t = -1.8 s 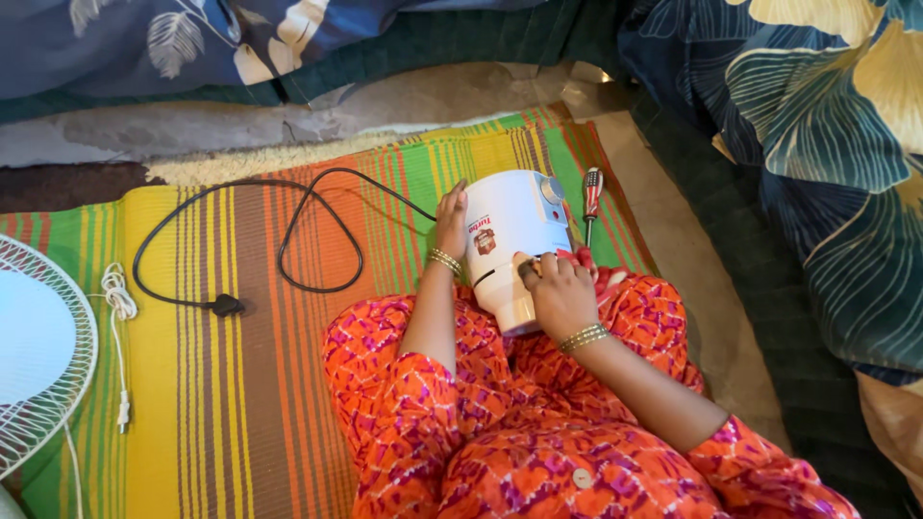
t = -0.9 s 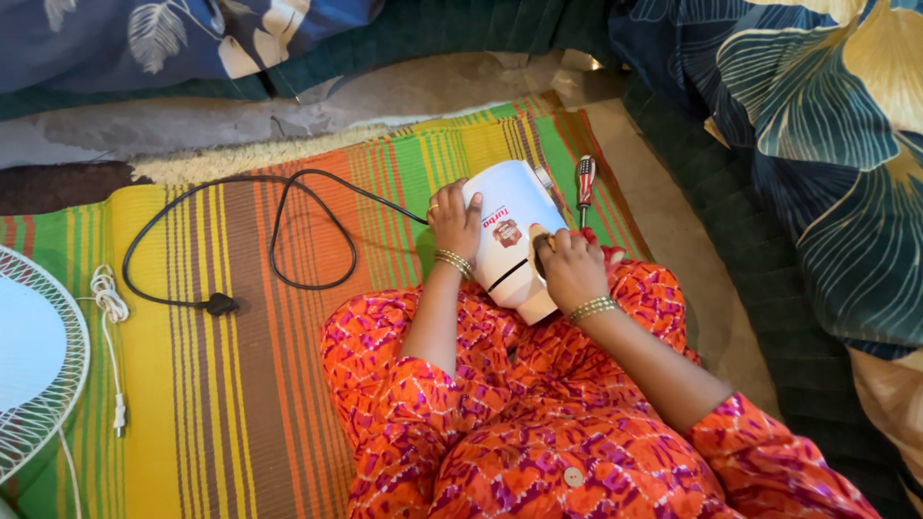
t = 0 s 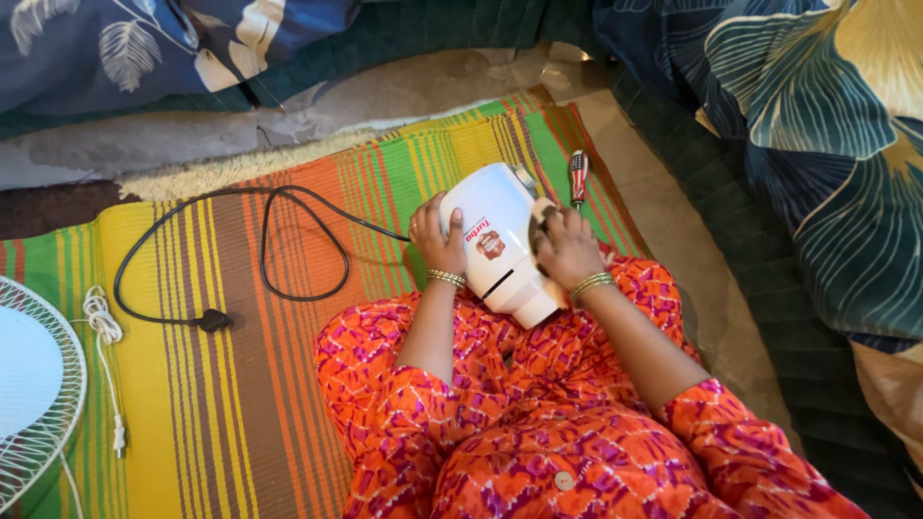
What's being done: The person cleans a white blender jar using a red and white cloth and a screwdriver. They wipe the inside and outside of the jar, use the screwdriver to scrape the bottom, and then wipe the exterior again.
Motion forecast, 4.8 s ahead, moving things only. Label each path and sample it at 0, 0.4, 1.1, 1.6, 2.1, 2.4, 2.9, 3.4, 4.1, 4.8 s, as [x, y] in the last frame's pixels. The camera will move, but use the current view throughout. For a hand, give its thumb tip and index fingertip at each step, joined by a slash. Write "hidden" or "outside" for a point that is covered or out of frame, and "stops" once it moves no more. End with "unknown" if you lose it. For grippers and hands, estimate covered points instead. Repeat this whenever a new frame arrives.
red and white cloth: [567, 242] [568, 256] [553, 243] [557, 219] [554, 228] [567, 243] [555, 216] [577, 250] [552, 231] [536, 215]
left hand: [459, 210]/[443, 194] [446, 223]/[433, 204] [440, 231]/[428, 212] [441, 232]/[428, 214] [435, 228]/[424, 212] [438, 231]/[427, 214] [444, 229]/[430, 210] [459, 211]/[446, 196] [457, 210]/[443, 193] [450, 203]/[445, 197]
right hand: [546, 238]/[550, 227] [552, 215]/[541, 233] [538, 198]/[527, 206] [538, 172]/[530, 178] [515, 238]/[518, 231] [512, 245]/[514, 229] [486, 214]/[492, 193] [528, 271]/[537, 262] [477, 208]/[489, 184] [462, 194]/[476, 167]

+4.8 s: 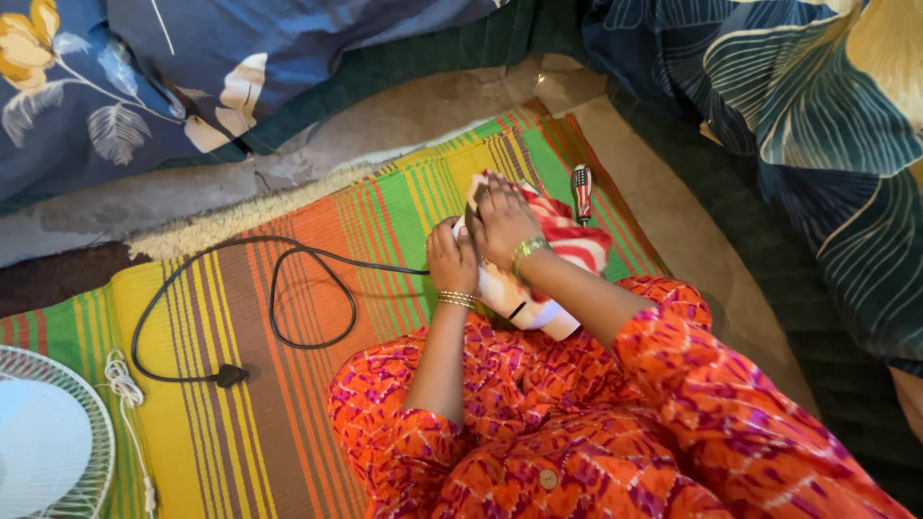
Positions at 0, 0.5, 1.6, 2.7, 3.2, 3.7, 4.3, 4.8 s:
red and white cloth: [555, 231] [579, 259] [601, 274] [575, 279] [559, 242] [578, 256] [602, 282] [586, 279]
left hand: [464, 229]/[457, 222] [453, 221]/[451, 226] [456, 231]/[457, 250] [446, 236]/[455, 250] [441, 239]/[452, 248] [441, 239]/[451, 246] [447, 252]/[446, 249] [490, 239]/[469, 216]
right hand: [474, 218]/[486, 185] [522, 290]/[525, 259] [553, 301]/[555, 284] [495, 303]/[486, 279] [471, 218]/[480, 187] [501, 255]/[508, 214] [552, 317]/[558, 284] [529, 296]/[529, 287]

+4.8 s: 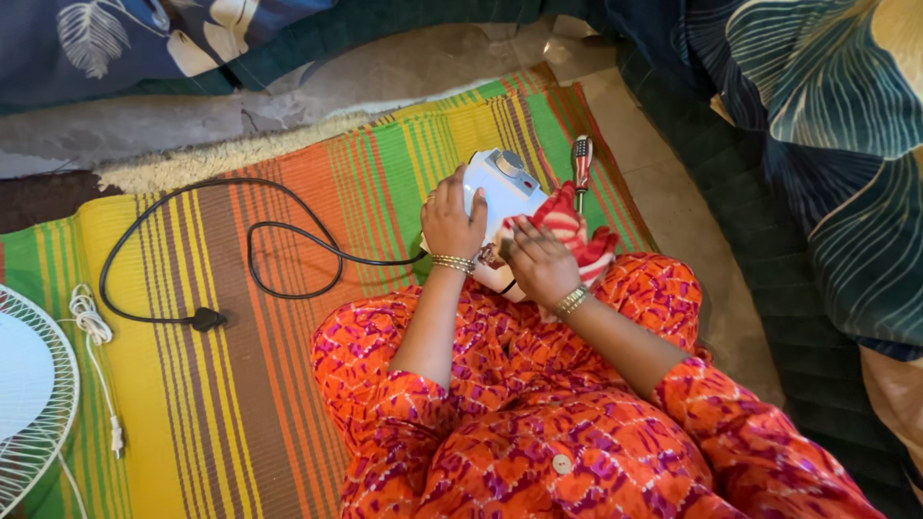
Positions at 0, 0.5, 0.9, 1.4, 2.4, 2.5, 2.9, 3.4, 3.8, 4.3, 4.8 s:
white blender base with black cord: [498, 223] [503, 215] [517, 222] [519, 236] [510, 250] [511, 248] [510, 240] [488, 228] [465, 213] [472, 196] [493, 194]
red and white cloth: [567, 239] [562, 225] [577, 248] [581, 224] [583, 249] [583, 238] [586, 225] [566, 234] [545, 229] [540, 232] [578, 230]
left hand: [479, 190]/[461, 165] [473, 186]/[463, 160] [472, 186]/[464, 161] [452, 207]/[440, 184] [429, 220]/[422, 204] [424, 213]/[420, 200] [444, 232]/[436, 224] [424, 217]/[416, 190] [401, 202]/[390, 184] [515, 237]/[450, 211] [527, 244]/[466, 209]
right hand: [510, 251]/[511, 243] [501, 226]/[508, 219] [564, 210]/[563, 220] [531, 193]/[519, 203] [536, 189]/[524, 167] [534, 182]/[518, 180] [529, 176]/[515, 187] [537, 161]/[519, 157] [510, 164]/[499, 151] [513, 175]/[520, 158] [518, 211]/[524, 187]

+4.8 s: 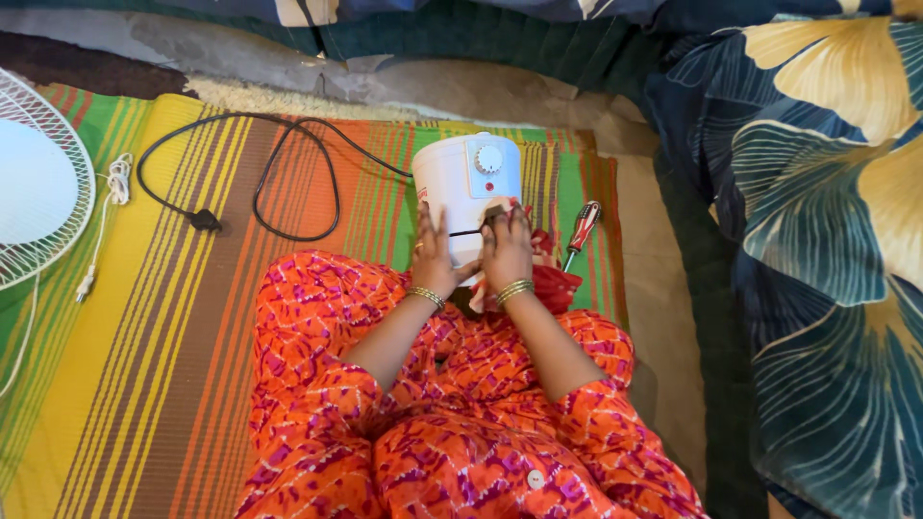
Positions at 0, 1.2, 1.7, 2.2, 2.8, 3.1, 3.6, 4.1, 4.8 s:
red and white cloth: [531, 268] [542, 271] [532, 267] [523, 247] [516, 239] [513, 226] [508, 201] [517, 227] [510, 215]
left hand: [483, 263]/[440, 205] [485, 273]/[446, 246] [486, 270]/[446, 263] [474, 261]/[443, 272] [472, 262]/[451, 267] [465, 258]/[458, 268] [469, 271]/[457, 268] [468, 267]/[454, 269] [475, 262]/[455, 258]
right hand: [485, 228]/[500, 212] [493, 263]/[500, 239] [488, 248]/[497, 227] [479, 252]/[491, 235] [472, 252]/[481, 237] [455, 196]/[470, 177] [441, 161]/[463, 136] [465, 208]/[491, 192] [472, 168]/[500, 153]

